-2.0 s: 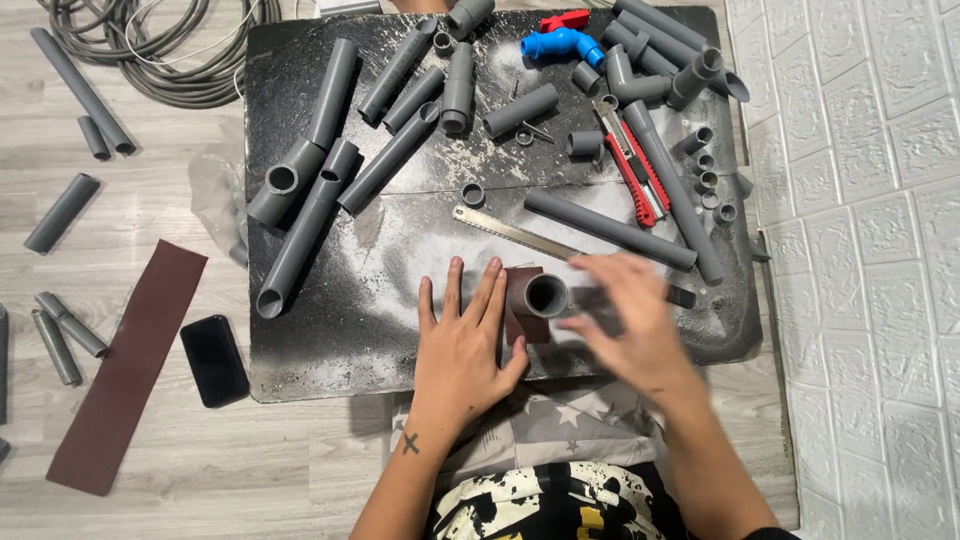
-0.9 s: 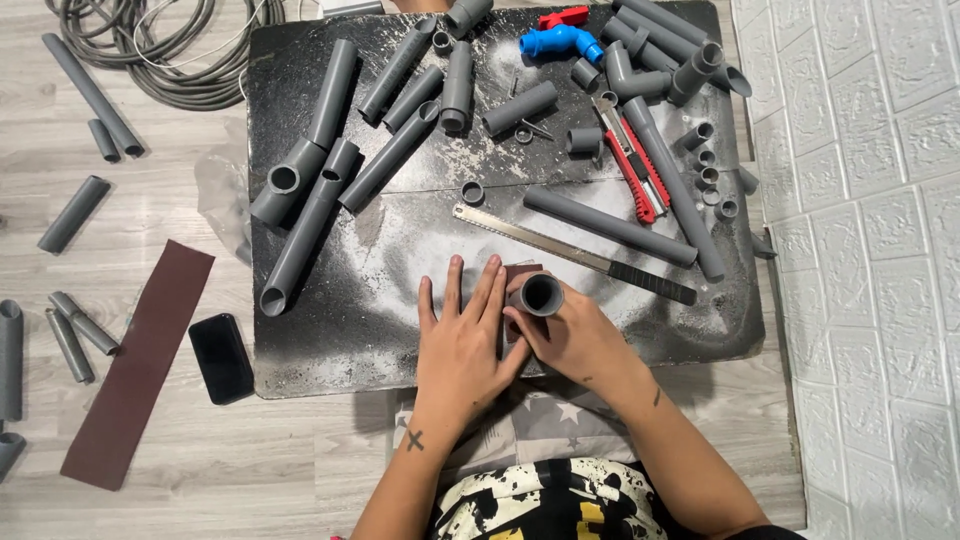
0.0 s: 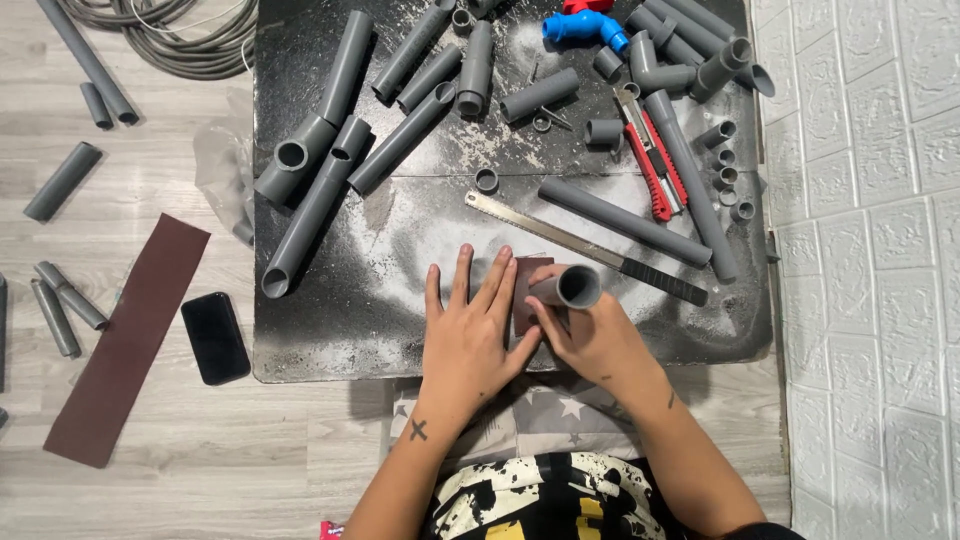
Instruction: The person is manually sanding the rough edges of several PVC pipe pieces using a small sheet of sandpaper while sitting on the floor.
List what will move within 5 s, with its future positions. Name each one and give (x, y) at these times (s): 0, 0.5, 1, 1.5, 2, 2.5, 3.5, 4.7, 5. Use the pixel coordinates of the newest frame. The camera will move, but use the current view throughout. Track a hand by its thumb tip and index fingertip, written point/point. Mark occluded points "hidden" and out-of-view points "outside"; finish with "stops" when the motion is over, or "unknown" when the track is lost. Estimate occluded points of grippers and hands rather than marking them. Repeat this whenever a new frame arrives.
gray PVC pipe: (562, 289) (554, 297) (553, 282) (626, 283) (502, 332) (473, 292) (498, 287) (492, 283) (456, 266)
small brown sandpaper piece: (530, 293) (530, 289) (530, 295) (532, 298) (541, 287) (530, 320) (541, 249) (539, 240) (546, 270)
left hand: (534, 331)/(512, 262) (532, 330)/(512, 263) (536, 330)/(515, 263) (539, 327)/(514, 266) (499, 327)/(516, 303) (477, 288)/(495, 261) (548, 275)/(529, 294) (525, 282)/(516, 273) (489, 275)/(483, 256)
right hand: (528, 301)/(532, 289) (520, 303)/(524, 286) (517, 295)/(528, 294) (570, 283)/(577, 262) (532, 324)/(526, 309) (516, 316)/(531, 279) (564, 300)/(543, 240) (565, 313)/(544, 248) (580, 295)/(548, 243)

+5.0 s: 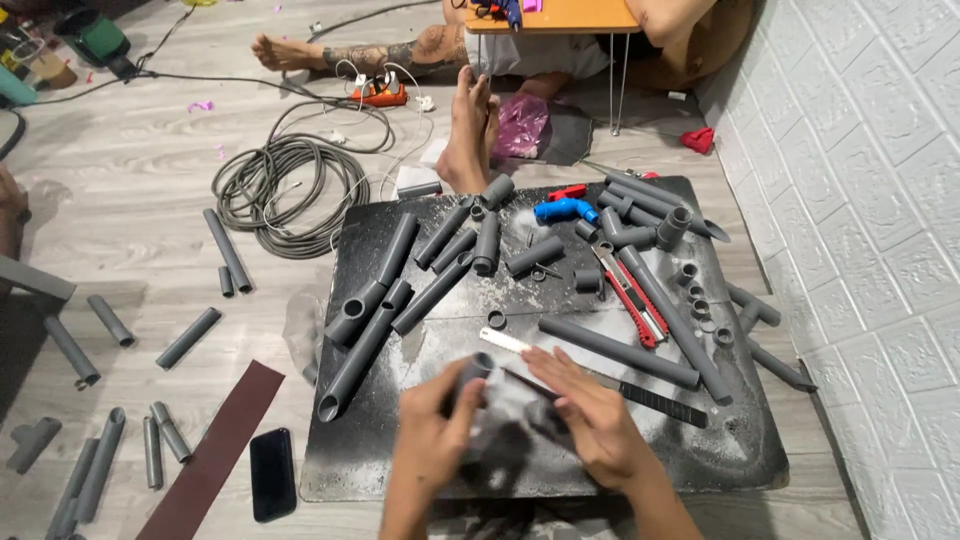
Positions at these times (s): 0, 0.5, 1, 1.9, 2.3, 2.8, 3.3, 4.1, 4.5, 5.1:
small brown sandpaper piece: (533, 384) (545, 367) (532, 355) (525, 362) (562, 362) (520, 362) (517, 368) (520, 356) (527, 349) (513, 363)
left hand: (488, 389)/(488, 376) (497, 388)/(491, 363) (525, 393)/(518, 361) (526, 414)/(526, 395) (505, 396)/(502, 364) (512, 386)/(506, 353) (522, 395)/(517, 365) stops
right hand: (561, 404)/(534, 362) (557, 387)/(539, 341) (544, 403)/(537, 350) (547, 428)/(539, 367) (589, 379)/(571, 332) (532, 406)/(525, 351) (538, 411)/(532, 357) (535, 411)/(528, 358) (545, 404)/(535, 349) (537, 402)/(527, 353)

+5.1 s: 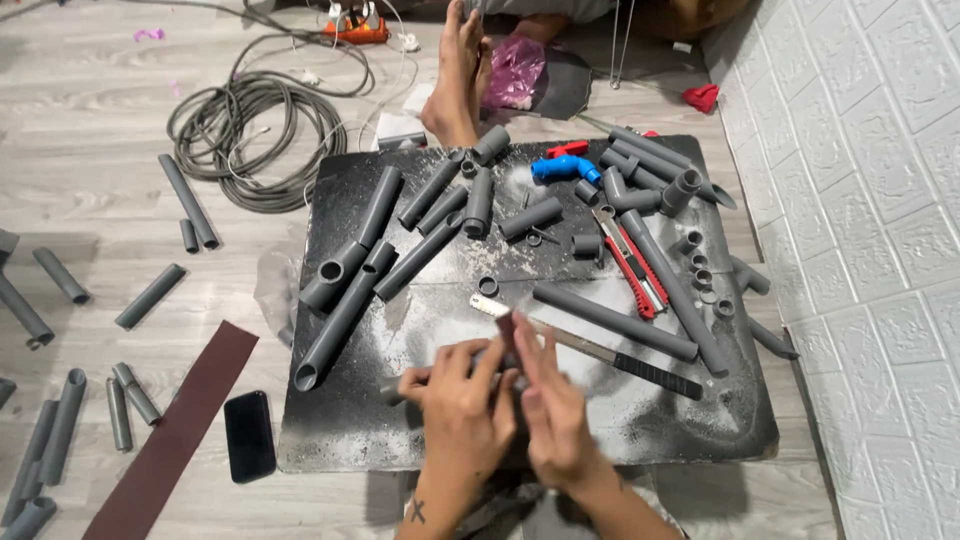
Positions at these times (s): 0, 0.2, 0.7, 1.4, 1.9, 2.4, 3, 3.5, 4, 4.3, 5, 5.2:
gray PVC pipe: (450, 376) (451, 379) (453, 365) (454, 369) (444, 366) (445, 369) (443, 369) (454, 370) (514, 431) (546, 474) (488, 374) (469, 373)
small brown sandpaper piece: (509, 339) (512, 341) (527, 335) (523, 329) (514, 336) (509, 333) (512, 334) (560, 320) (550, 336) (557, 337) (545, 331) (528, 333)
left hand: (510, 374)/(508, 341) (510, 374)/(511, 341) (508, 363)/(507, 330) (512, 361)/(506, 334) (507, 364)/(505, 333) (512, 364)/(506, 336) (504, 361)/(501, 330) (515, 372)/(519, 336) (524, 465)/(547, 394) (556, 516)/(582, 439) (539, 378)/(538, 338) (525, 374)/(530, 345)
right hand: (532, 381)/(523, 329) (539, 383)/(531, 326) (555, 353)/(531, 309) (531, 372)/(519, 317) (528, 378)/(525, 326) (520, 374)/(525, 323) (528, 374)/(520, 320) (596, 325)/(559, 289) (589, 338)/(548, 309) (593, 344)/(558, 312) (573, 407)/(561, 335) (555, 410)/(547, 342)

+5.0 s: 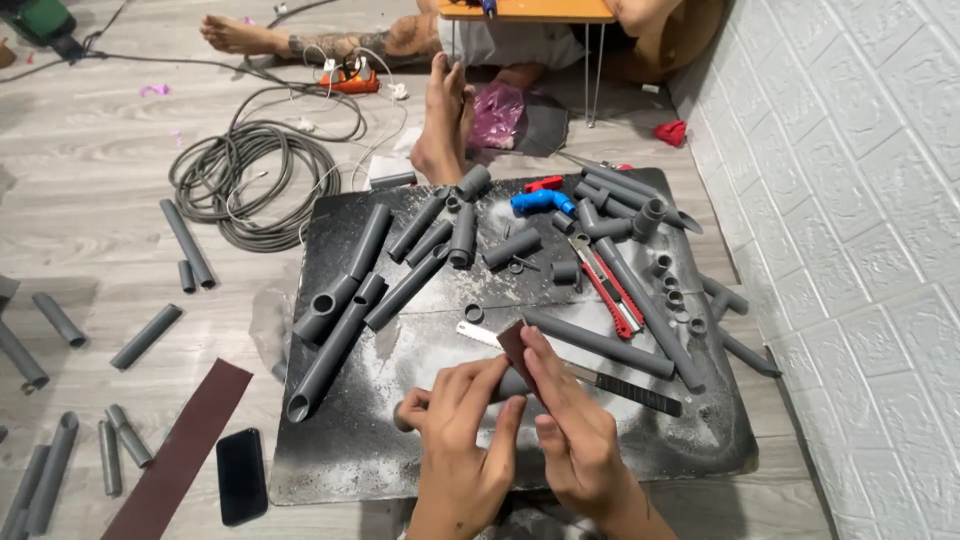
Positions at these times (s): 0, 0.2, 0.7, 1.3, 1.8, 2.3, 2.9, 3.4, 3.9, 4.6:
gray PVC pipe: (468, 396) (451, 396) (463, 396) (454, 386) (456, 401) (452, 399) (448, 392) (452, 395) (466, 393) (462, 397)
small brown sandpaper piece: (518, 353) (502, 355) (496, 355) (497, 351) (490, 362) (496, 353) (497, 353) (497, 353) (507, 353) (497, 351)
left hand: (516, 397)/(514, 360) (504, 396)/(508, 367) (503, 396)/(505, 379) (501, 398)/(502, 377) (501, 408)/(506, 391) (503, 405)/(507, 387) (496, 397)/(499, 370) (499, 398)/(501, 374) (501, 397)/(504, 368) (497, 402)/(497, 377)
right hand: (545, 422)/(533, 355) (530, 426)/(520, 363) (519, 419)/(511, 361) (519, 413)/(516, 356) (518, 420)/(513, 367) (516, 416)/(512, 358) (513, 415)/(509, 359) (514, 416)/(505, 361) (537, 407)/(520, 354) (518, 418)/(507, 367)

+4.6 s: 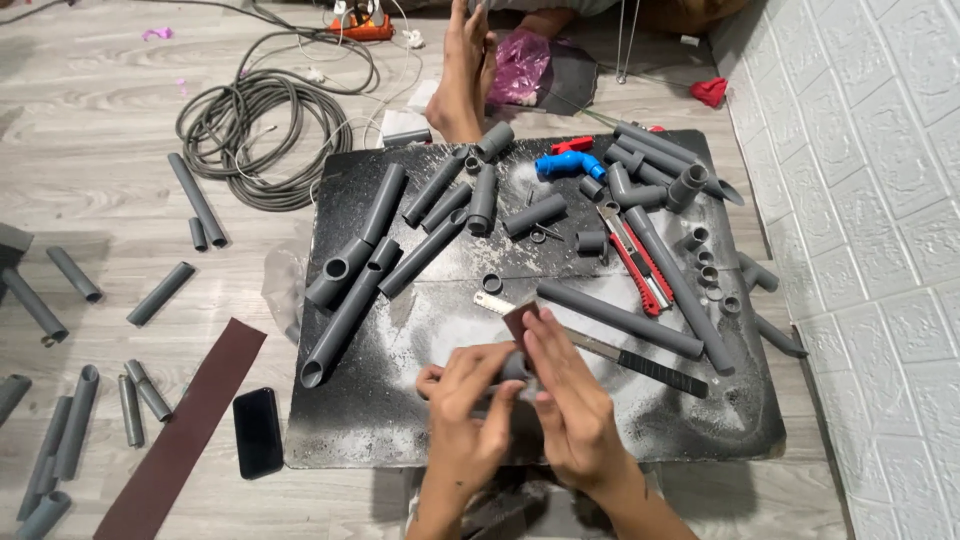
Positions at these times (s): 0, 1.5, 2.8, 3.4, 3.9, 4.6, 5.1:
gray PVC pipe: (480, 374) (477, 375) (434, 402) (481, 400) (473, 387) (461, 393) (474, 402)
small brown sandpaper piece: (519, 328) (541, 375) (591, 451) (550, 386) (508, 362) (510, 346) (524, 345)
left hand: (516, 380)/(517, 353) (514, 389)/(520, 356) (501, 393)/(532, 414) (489, 413)/(497, 384) (498, 401)/(499, 368) (507, 400)/(515, 367) (517, 413)/(532, 374)
right hand: (539, 399)/(529, 345) (555, 404)/(531, 367) (589, 422)/(541, 441) (570, 417)/(560, 385) (514, 424)/(506, 365) (516, 395)/(515, 346) (518, 396)/(533, 337)

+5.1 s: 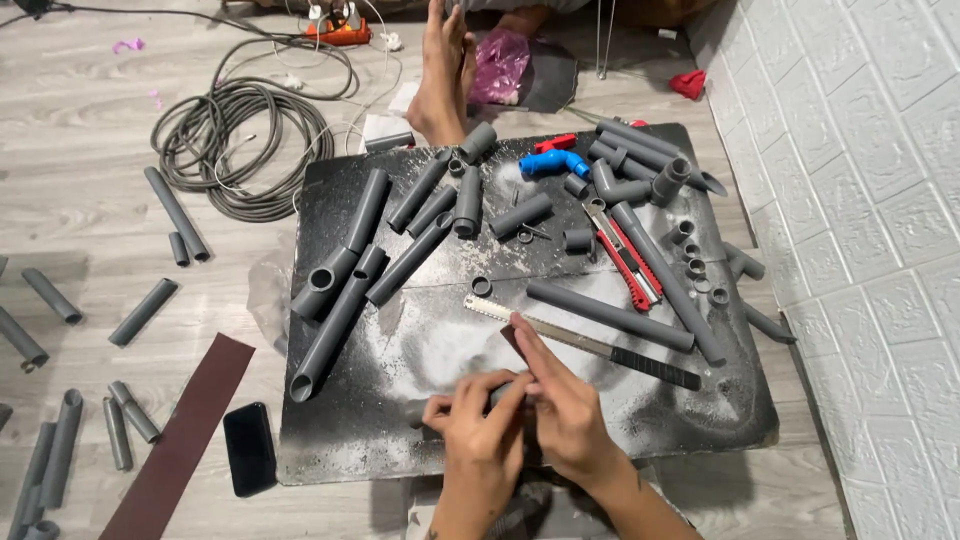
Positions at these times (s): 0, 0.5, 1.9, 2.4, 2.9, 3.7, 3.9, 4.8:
gray PVC pipe: (468, 405) (475, 384) (459, 397) (464, 393) (460, 396) (466, 393) (462, 396) (462, 401)
small brown sandpaper piece: (516, 345) (547, 355) (509, 358) (567, 344) (521, 353) (523, 344) (514, 349) (519, 355)
left hand: (512, 413)/(525, 373) (505, 391)/(509, 359) (512, 402)/(517, 370) (500, 397)/(513, 355) (511, 394)/(514, 356) (513, 386)/(514, 356) (503, 396)/(511, 360) (516, 401)/(520, 360)
right hand: (511, 397)/(524, 336) (559, 371)/(545, 327) (528, 408)/(518, 354) (597, 350)/(562, 305) (534, 402)/(526, 344) (533, 390)/(526, 337) (530, 402)/(518, 343) (533, 396)/(527, 343)

